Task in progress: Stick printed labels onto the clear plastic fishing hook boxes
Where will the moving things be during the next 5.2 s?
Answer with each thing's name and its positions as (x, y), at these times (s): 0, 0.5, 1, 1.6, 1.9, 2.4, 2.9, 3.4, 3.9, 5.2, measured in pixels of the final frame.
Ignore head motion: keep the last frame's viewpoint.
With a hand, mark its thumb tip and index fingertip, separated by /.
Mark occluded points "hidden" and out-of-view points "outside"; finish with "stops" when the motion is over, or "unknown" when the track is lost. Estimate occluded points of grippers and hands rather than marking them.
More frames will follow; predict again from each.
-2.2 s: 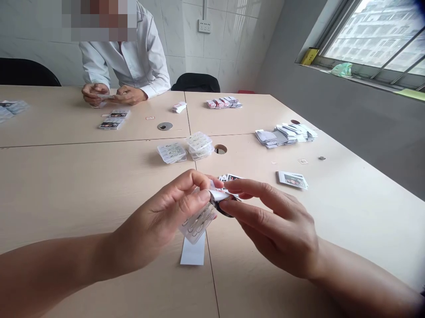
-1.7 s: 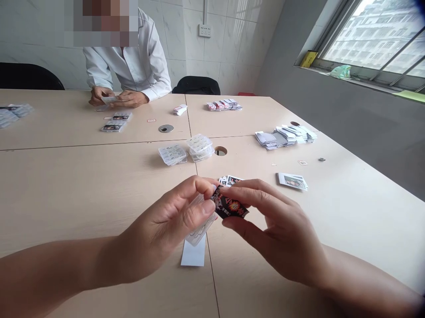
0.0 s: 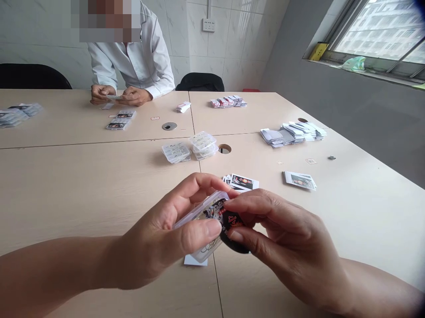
black printed label: (226, 223) (226, 222) (226, 219) (225, 220) (225, 221) (224, 221) (224, 220) (225, 220) (223, 215) (222, 213)
clear plastic fishing hook box: (204, 229) (204, 227) (204, 224) (203, 225) (203, 226) (202, 225) (202, 224) (201, 223) (202, 221) (204, 218)
left hand: (218, 220)/(231, 199) (221, 215)/(231, 196) (218, 209)/(229, 196) (219, 212)/(229, 201) (219, 210)/(230, 200) (219, 211)/(230, 201) (217, 210)/(230, 202) (216, 210)/(230, 201) (217, 206)/(231, 197) (213, 197)/(223, 190)
right hand: (229, 231)/(221, 214) (229, 231)/(222, 215) (229, 224)/(219, 210) (228, 227)/(219, 213) (229, 228)/(220, 214) (226, 229)/(218, 211) (229, 229)/(219, 212) (229, 227)/(218, 206) (228, 227)/(221, 202) (234, 223)/(228, 225)

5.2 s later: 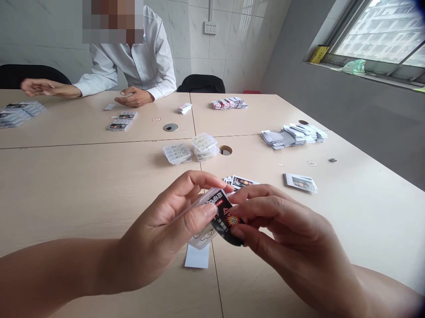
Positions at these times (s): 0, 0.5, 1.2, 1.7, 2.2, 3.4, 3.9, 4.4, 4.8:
black printed label: (224, 216) (221, 213) (217, 211) (216, 214) (214, 212) (210, 212) (215, 214) (214, 215) (214, 207)
clear plastic fishing hook box: (207, 221) (207, 222) (202, 229) (202, 231) (203, 231) (198, 232) (204, 232) (202, 236) (201, 230)
left hand: (215, 200)/(225, 193) (214, 201)/(226, 191) (213, 195)/(220, 186) (213, 212)/(216, 193) (215, 217)/(219, 193) (209, 218)/(203, 186) (218, 221)/(213, 191) (213, 215)/(210, 187) (214, 197)/(210, 186)
right hand: (236, 226)/(230, 228) (239, 221)/(226, 226) (242, 221)/(226, 223) (239, 220)/(226, 219) (245, 232)/(217, 228) (259, 212)/(224, 202) (262, 210)/(224, 200) (275, 208)/(234, 199) (245, 251)/(212, 234)

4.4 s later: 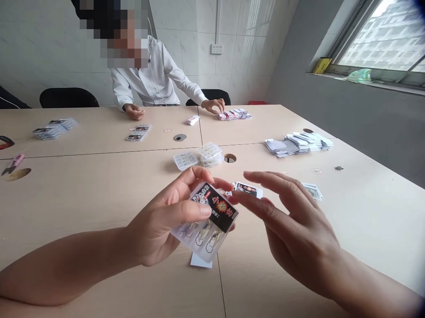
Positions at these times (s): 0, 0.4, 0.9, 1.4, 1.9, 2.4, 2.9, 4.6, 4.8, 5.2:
black printed label: (215, 208) (216, 203) (178, 200) (161, 198) (161, 198) (165, 198) (166, 198) (161, 150) stops
clear plastic fishing hook box: (205, 223) (204, 219) (213, 216) (158, 205) (158, 207) (162, 207) (162, 207) (159, 154) stops
left hand: (214, 207)/(212, 186) (216, 194)/(212, 186) (224, 196)/(223, 196) (159, 182)/(163, 178) (164, 216)/(161, 185) (168, 219)/(171, 202) (167, 219)/(169, 204) (166, 153)/(167, 147) (165, 152)/(165, 146) (166, 149)/(166, 142)
right hand: (269, 207)/(232, 197) (242, 242)/(214, 226) (244, 257)/(219, 251) (240, 251)/(210, 242) (239, 241)/(211, 239) (236, 245)/(208, 241) (236, 244)/(208, 240) (234, 241)/(207, 235) stops

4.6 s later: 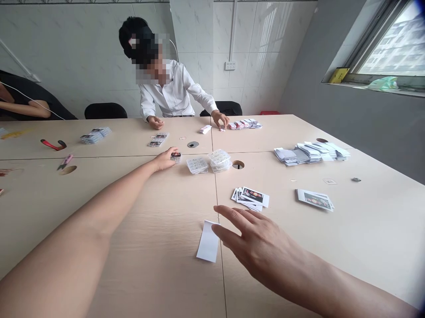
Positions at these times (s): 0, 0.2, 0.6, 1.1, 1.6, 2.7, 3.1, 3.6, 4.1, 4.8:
clear plastic fishing hook box: (198, 164) (198, 164) (198, 164) (198, 164) (197, 162) (218, 209) (218, 212) (223, 207) (243, 238) (239, 242)
white label backing paper: (209, 242) (209, 242) (209, 242) (209, 242) (209, 242) (209, 242) (209, 242) (209, 242) (211, 237) (225, 211)
left hand: (181, 158)/(181, 152) (180, 157)/(180, 152) (181, 154)/(181, 148) (203, 167)/(203, 156) (201, 161)/(199, 151) (205, 206)/(221, 177) (210, 204)/(229, 192) (212, 206)/(231, 188) (213, 226)/(212, 229) (218, 195)/(213, 206)
right hand: (236, 235)/(213, 228) (235, 234)/(212, 228) (235, 235)/(214, 228) (235, 236)/(212, 227) (237, 233)/(214, 227) (235, 203)/(227, 213) (235, 204)/(231, 212) (239, 202)/(231, 202) (247, 220)/(247, 229) (227, 215)/(224, 202)

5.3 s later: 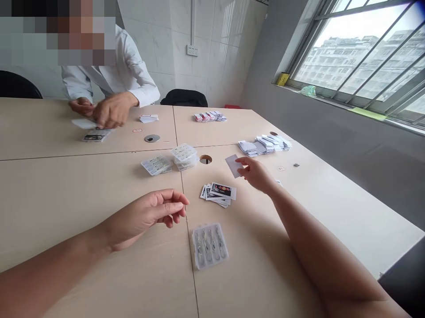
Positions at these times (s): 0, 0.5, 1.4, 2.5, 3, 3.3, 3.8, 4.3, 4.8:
stack of printed labels: (270, 187) (270, 187) (269, 188) (246, 197) (217, 199) (217, 205) stops
loose bunch of printed labels: (219, 193) (219, 193) (219, 193) (219, 193) (219, 193) (219, 193) (215, 183) (218, 184) (222, 181)
left hand: (184, 203)/(186, 209) (194, 228)/(197, 222) (200, 224)/(200, 226) unknown
right hand: (234, 169)/(235, 164) (255, 179)/(253, 170) (271, 193)/(271, 189) (242, 206)/(239, 197) (218, 204)/(213, 186) (216, 194)/(210, 181) (216, 185)/(216, 180) (218, 184)/(220, 179) (219, 180)/(221, 177)

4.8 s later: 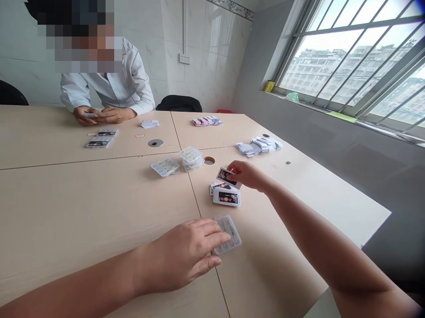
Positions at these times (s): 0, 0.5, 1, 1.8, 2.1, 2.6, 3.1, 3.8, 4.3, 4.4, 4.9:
stack of printed labels: (226, 198) (226, 198) (226, 198) (226, 198) (224, 192) (222, 194) (227, 189) (235, 194) (227, 195) (223, 190) (232, 217)
loose bunch of printed labels: (228, 178) (224, 192) (222, 189) (223, 189) (224, 184) hidden hidden hidden hidden hidden hidden
left hand: (221, 259)/(232, 243) (220, 270)/(235, 252) (219, 272)/(232, 254) (221, 284)/(234, 264) (220, 281)/(237, 264) (213, 208)/(206, 183) (230, 207)/(216, 185) (234, 197)/(229, 181) (223, 182)/(233, 187) (215, 174)/(226, 183) (237, 198)/(240, 209)
right hand: (225, 177)/(226, 174) (222, 196)/(217, 186) (223, 192)/(222, 187) (222, 192)/(222, 187) (223, 190)/(222, 182) (221, 197)/(219, 187) (222, 194)/(219, 182) (231, 194)/(223, 202) (242, 206)/(222, 197) (235, 223)/(228, 188) (229, 258)/(234, 187)

